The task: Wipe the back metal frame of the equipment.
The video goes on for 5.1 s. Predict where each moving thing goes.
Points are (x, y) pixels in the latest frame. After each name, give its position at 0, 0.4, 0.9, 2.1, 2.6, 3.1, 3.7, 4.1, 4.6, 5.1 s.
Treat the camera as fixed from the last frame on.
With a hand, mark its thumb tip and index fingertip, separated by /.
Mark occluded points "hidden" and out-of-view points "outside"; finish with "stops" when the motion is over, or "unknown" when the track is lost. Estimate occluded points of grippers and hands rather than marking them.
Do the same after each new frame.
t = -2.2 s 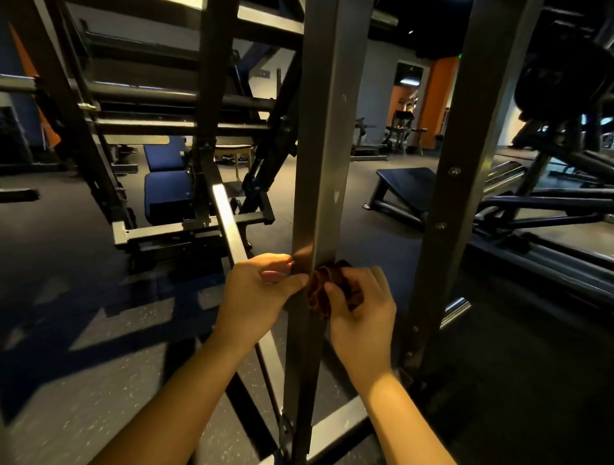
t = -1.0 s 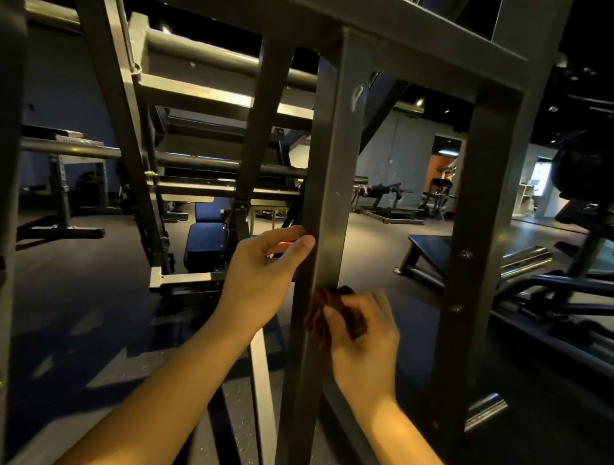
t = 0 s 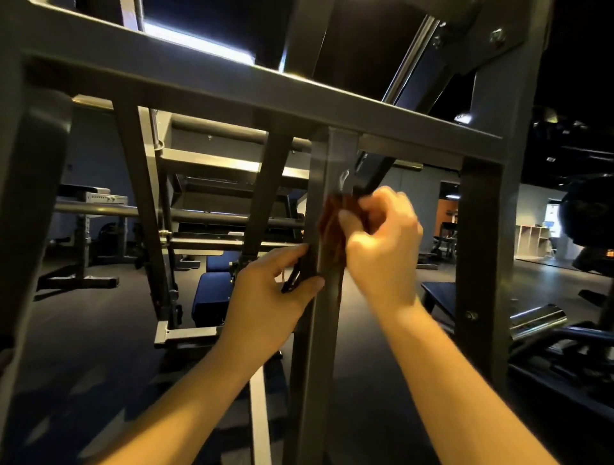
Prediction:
reddish-brown cleaning cloth: (340, 222) (346, 202) (346, 181) (436, 119) (511, 198) (513, 281) (504, 356) (514, 400) (507, 334) (486, 236)
left hand: (321, 279)/(323, 247) (324, 266)/(323, 243) (321, 267)/(322, 239) (394, 180)/(382, 146) (496, 197)/(485, 173) (485, 270)/(484, 254) (496, 336)/(482, 314) (513, 387)/(489, 370) (496, 327)/(504, 320) (499, 243)/(497, 235)
right hand: (343, 206)/(353, 208) (351, 184)/(359, 189) (352, 162)/(363, 169) (447, 112)/(450, 106) (517, 193)/(518, 186) (518, 274)/(515, 272) (505, 360)/(502, 356) (516, 389)/(522, 385) (515, 315)/(515, 311) (509, 260)/(505, 239)

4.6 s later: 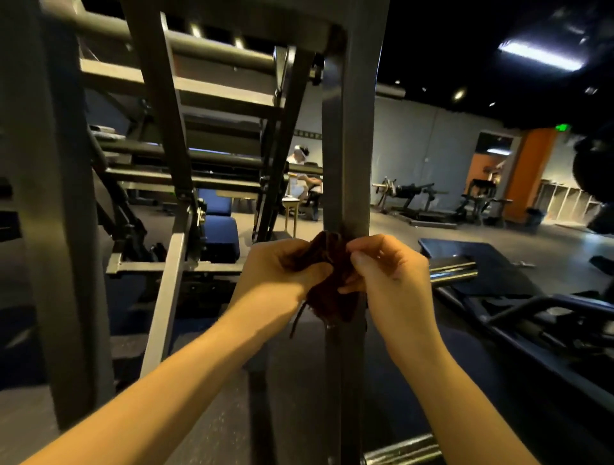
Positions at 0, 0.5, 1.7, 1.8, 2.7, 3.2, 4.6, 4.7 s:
reddish-brown cleaning cloth: (332, 276) (320, 143) (308, 244) (311, 264) (317, 338) (323, 390) outside outside
left hand: (324, 266)/(328, 257) (335, 153)/(338, 142) (307, 231)/(312, 224) (311, 253)/(316, 245) (317, 327)/(322, 325) (324, 405)/(330, 399) outside outside
right hand: (356, 254)/(349, 248) (364, 182)/(365, 154) (359, 315)/(366, 276) (358, 325)/(365, 283) (361, 380)/(366, 340) (355, 420)/(355, 385) outside outside

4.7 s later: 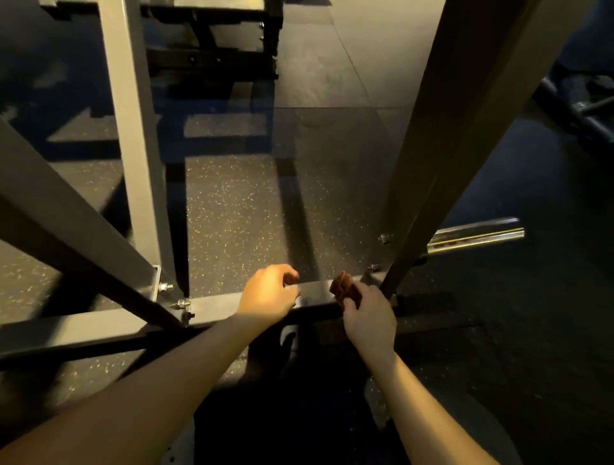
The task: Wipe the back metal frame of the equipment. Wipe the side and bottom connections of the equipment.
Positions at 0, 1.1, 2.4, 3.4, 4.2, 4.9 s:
reddish-brown cleaning cloth: (343, 288) (317, 305) (279, 298) (261, 303) (278, 295) (224, 313)
left hand: (296, 289)/(299, 279) (283, 310)/(271, 299) (261, 315)/(250, 285) (250, 318)/(246, 293) (226, 323)/(220, 309) (214, 326)/(206, 314)
right hand: (347, 296)/(350, 277) (321, 322)/(325, 295) (287, 306)/(286, 303) (268, 302)/(265, 302) (283, 297)/(279, 297) (231, 312)/(230, 315)

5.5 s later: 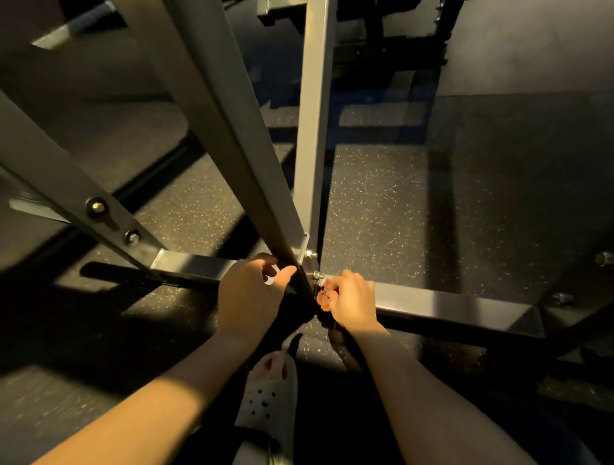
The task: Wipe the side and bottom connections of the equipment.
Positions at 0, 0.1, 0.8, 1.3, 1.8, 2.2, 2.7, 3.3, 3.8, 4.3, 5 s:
reddish-brown cleaning cloth: (326, 297) (331, 291) (293, 228) (271, 209) (194, 30) outside outside hidden hidden hidden hidden
left hand: (292, 265)/(281, 271) (286, 255)/(274, 259) (269, 240)/(266, 235) (147, 42)/(138, 22) outside/(126, 12) outside unknown
right hand: (332, 294)/(326, 302) (339, 286)/(331, 295) (298, 212)/(291, 216) (283, 175)/(266, 179) outside/(178, 11) outside unknown

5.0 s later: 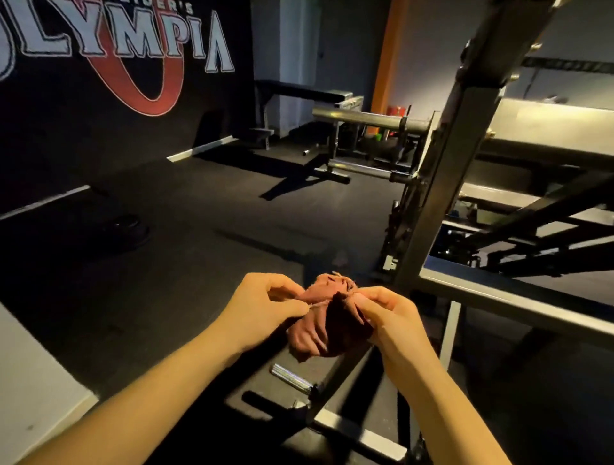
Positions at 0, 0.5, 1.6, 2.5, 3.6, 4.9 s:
reddish-brown cleaning cloth: (326, 318) (243, 257) (253, 202) (302, 207) (307, 232) (333, 202)
left hand: (303, 313)/(308, 304) (230, 235)/(232, 232) (260, 184)/(259, 183) (325, 182)/(324, 181) (312, 216)/(315, 218) (344, 189)/(345, 187)
right hand: (350, 296)/(344, 299) (271, 243)/(265, 250) (284, 201)/(280, 204) (306, 217)/(312, 216) (316, 240)/(326, 240) (327, 214)/(329, 213)

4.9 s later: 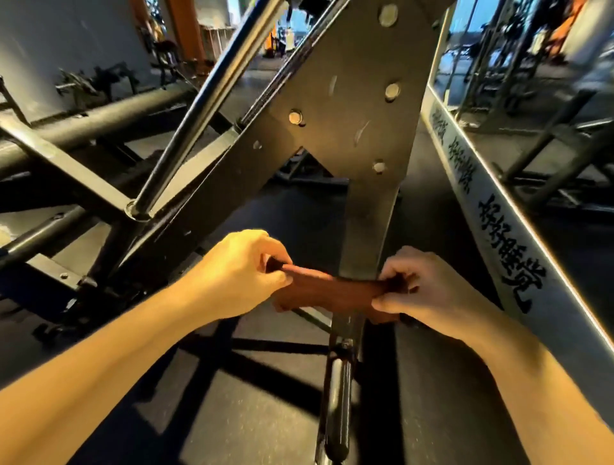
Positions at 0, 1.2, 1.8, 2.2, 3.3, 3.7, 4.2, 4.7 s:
reddish-brown cleaning cloth: (334, 292) (351, 300) (366, 247) (356, 229) (340, 131) (343, 116) (324, 120) (356, 71)
left hand: (293, 274)/(296, 270) (339, 274)/(344, 265) (333, 243)/(348, 221) (344, 235)/(344, 207) (321, 123)/(329, 120) (326, 99)/(332, 98) (314, 85)/(321, 92) (295, 97)/(293, 90)
right hand: (366, 302)/(374, 295) (367, 255)/(357, 263) (391, 232)/(380, 211) (382, 220)/(378, 204) (297, 151)/(332, 125) (335, 127)/(343, 96) (325, 142)/(333, 105) (337, 75)/(361, 57)

